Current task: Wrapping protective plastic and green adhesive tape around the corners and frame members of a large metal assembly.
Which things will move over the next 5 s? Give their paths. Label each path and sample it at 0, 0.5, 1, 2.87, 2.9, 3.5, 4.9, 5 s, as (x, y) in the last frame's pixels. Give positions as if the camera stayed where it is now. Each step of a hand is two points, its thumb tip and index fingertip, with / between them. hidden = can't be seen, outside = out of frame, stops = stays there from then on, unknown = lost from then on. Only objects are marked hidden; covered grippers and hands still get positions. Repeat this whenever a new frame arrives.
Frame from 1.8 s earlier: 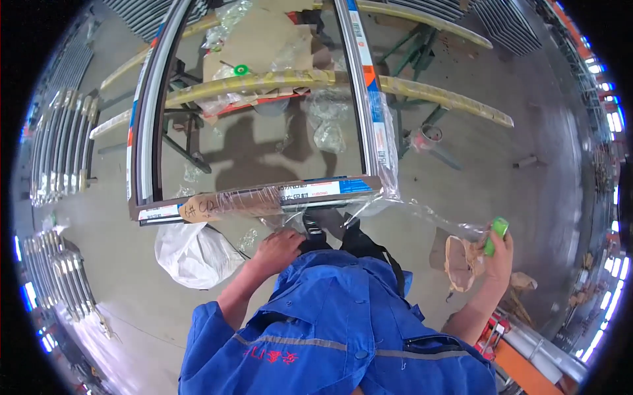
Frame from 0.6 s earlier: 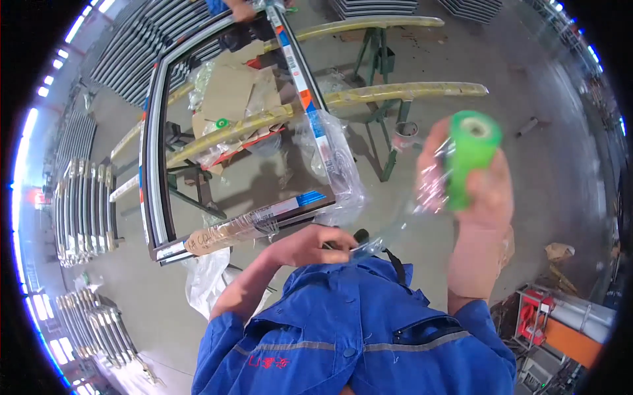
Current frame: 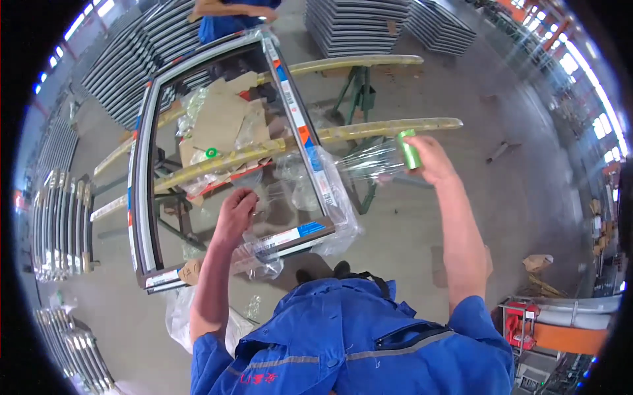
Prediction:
green roll of clear wrapping film: (408, 150) (377, 155) (337, 183) (283, 189) (281, 187) (279, 165) (341, 158) (347, 160)
left hand: (253, 196)/(255, 200) (251, 194)/(252, 198) (268, 219)/(269, 223) (287, 183)/(291, 182) (285, 182)/(288, 181) (287, 174)/(285, 160) (316, 234)/(311, 234) (314, 235)/(309, 234)
right hand: (407, 136)/(402, 139) (372, 145)/(370, 147) (340, 168)/(330, 181) (340, 173)/(339, 177) (339, 172)/(339, 174) (289, 170)/(274, 151) (333, 162)/(333, 163) (340, 162)/(339, 163)

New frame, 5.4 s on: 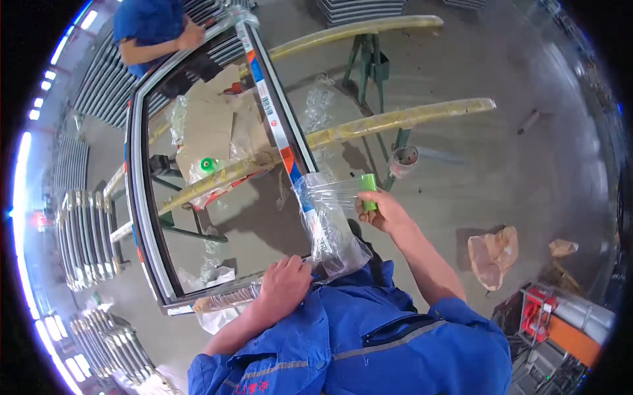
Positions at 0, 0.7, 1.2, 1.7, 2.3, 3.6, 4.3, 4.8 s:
green roll of clear wrapping film: (369, 193) (340, 212) (311, 220) (282, 227) (285, 234) hidden (305, 248) (370, 255)
left hand: (309, 278)/(308, 267) (312, 276)/(304, 273) (321, 213)/(328, 212) (287, 218)/(294, 212) (275, 217)/(277, 190) (301, 235)/(308, 230) (314, 251)/(323, 237) (328, 293)/(343, 285)
right hand: (360, 193)/(359, 194) (335, 199)/(331, 214) (305, 218)/(300, 219) (326, 208)/(325, 208) (289, 250)/(277, 207) (317, 236)/(320, 224) (298, 266)/(310, 227) (366, 269)/(376, 227)

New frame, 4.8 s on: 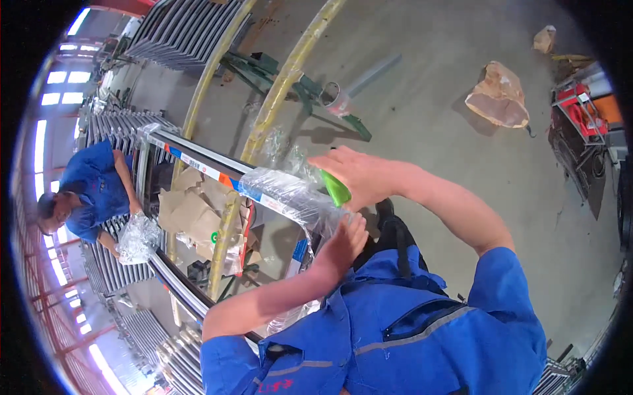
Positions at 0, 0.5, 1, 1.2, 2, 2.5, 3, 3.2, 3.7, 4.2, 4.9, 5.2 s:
green roll of clear wrapping film: (335, 188) (341, 190) (354, 210) (333, 216) (269, 233) (325, 240) (340, 244) (359, 238) (306, 234) (265, 229) (328, 269) (348, 252)
left hand: (355, 251)/(364, 233) (338, 257)/(341, 246) (333, 264)/(332, 255) (322, 262)/(326, 254) (270, 224)/(277, 220) (326, 236)/(316, 206) (328, 241)/(316, 208) (324, 241)/(314, 213) (281, 222)/(286, 223) (274, 235)/(277, 222) (336, 281)/(325, 262) (285, 245)/(284, 237)
right hand: (349, 202)/(313, 163) (357, 206)/(321, 163) (355, 226)/(349, 186) (326, 226)/(319, 201) (343, 236)/(344, 221) (326, 263)/(325, 221) (344, 266)/(337, 225) (359, 254)/(358, 220) (313, 229)/(311, 209) (339, 238)/(342, 220) (333, 283)/(334, 259) (346, 262)/(351, 235)

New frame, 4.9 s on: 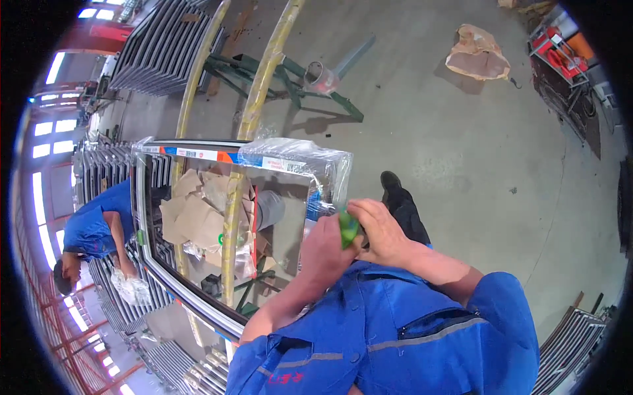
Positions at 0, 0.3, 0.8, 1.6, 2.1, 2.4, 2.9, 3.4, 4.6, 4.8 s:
green roll of clear wrapping film: (347, 228) (364, 215) (298, 216) (363, 254) (307, 248) (281, 245) (287, 264) (305, 276) (358, 261) (339, 261)
left hand: (358, 241)/(342, 222) (295, 216)/(293, 209) (302, 215)/(308, 213) (303, 242)/(297, 235) (318, 237)/(323, 237) (281, 241)/(288, 234) (292, 261)/(292, 245) (311, 269)/(301, 248) (306, 251)/(311, 247) (315, 250)/(325, 247)
right hand: (356, 245)/(351, 211) (365, 227)/(364, 195) (339, 229)/(339, 212) (365, 269)/(367, 233) (318, 251)/(313, 231) (341, 257)/(344, 241) (310, 285)/(312, 265) (313, 296)/(304, 264) (357, 243)/(354, 251) (336, 241)/(336, 244)

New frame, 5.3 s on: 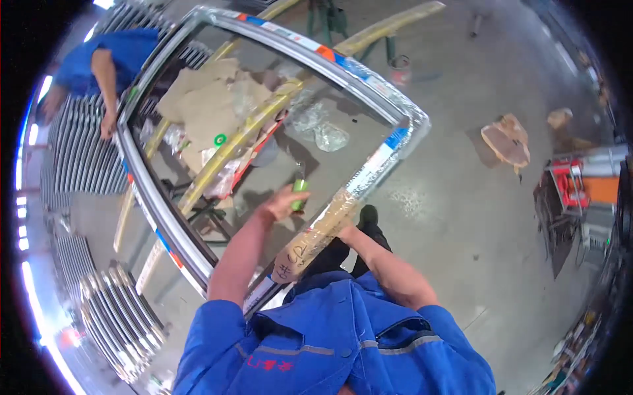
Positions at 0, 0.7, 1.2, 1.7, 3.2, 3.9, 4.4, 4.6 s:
green roll of clear wrapping film: (299, 195) (204, 298) (262, 277) (303, 261) (271, 230) (252, 215) (257, 298) (260, 300)
left hand: (313, 190)/(315, 192) (228, 307)/(221, 291) (330, 299)/(323, 287) (326, 253)/(314, 246) (270, 264)/(257, 267) (271, 214)/(244, 217) (281, 281)/(235, 278) (284, 282)/(235, 286)
right hand: (328, 215)/(323, 207) (366, 243)/(363, 238) (281, 227)/(283, 221) (306, 221)/(313, 221) (267, 226)/(271, 231) (250, 205)/(255, 213) (251, 213)/(257, 222) (259, 211)/(264, 219)

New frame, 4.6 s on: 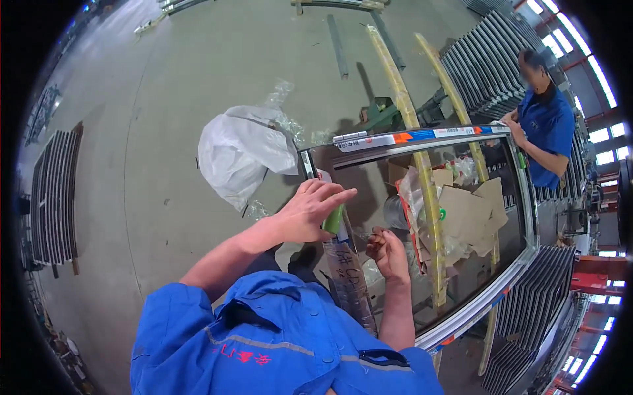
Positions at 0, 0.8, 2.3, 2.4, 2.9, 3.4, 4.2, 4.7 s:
scrap of clear bubble wrap: (257, 209) (257, 209) (257, 209) (257, 209) (257, 209) (257, 209) (257, 209) (239, 213)
left hand: (327, 235)/(355, 192) (329, 240)/(344, 190) (320, 236)/(334, 188) (321, 234)/(335, 186) (271, 200)/(269, 174) (207, 222)/(202, 211) (235, 241)/(235, 235) (235, 214)/(231, 211)
right hand: (387, 233)/(377, 230) (387, 243)/(377, 238) (349, 235)/(346, 222) (352, 236)/(348, 222) (350, 260)/(354, 241) (282, 272)/(284, 259) (261, 226)/(266, 221) (240, 222)/(246, 225)

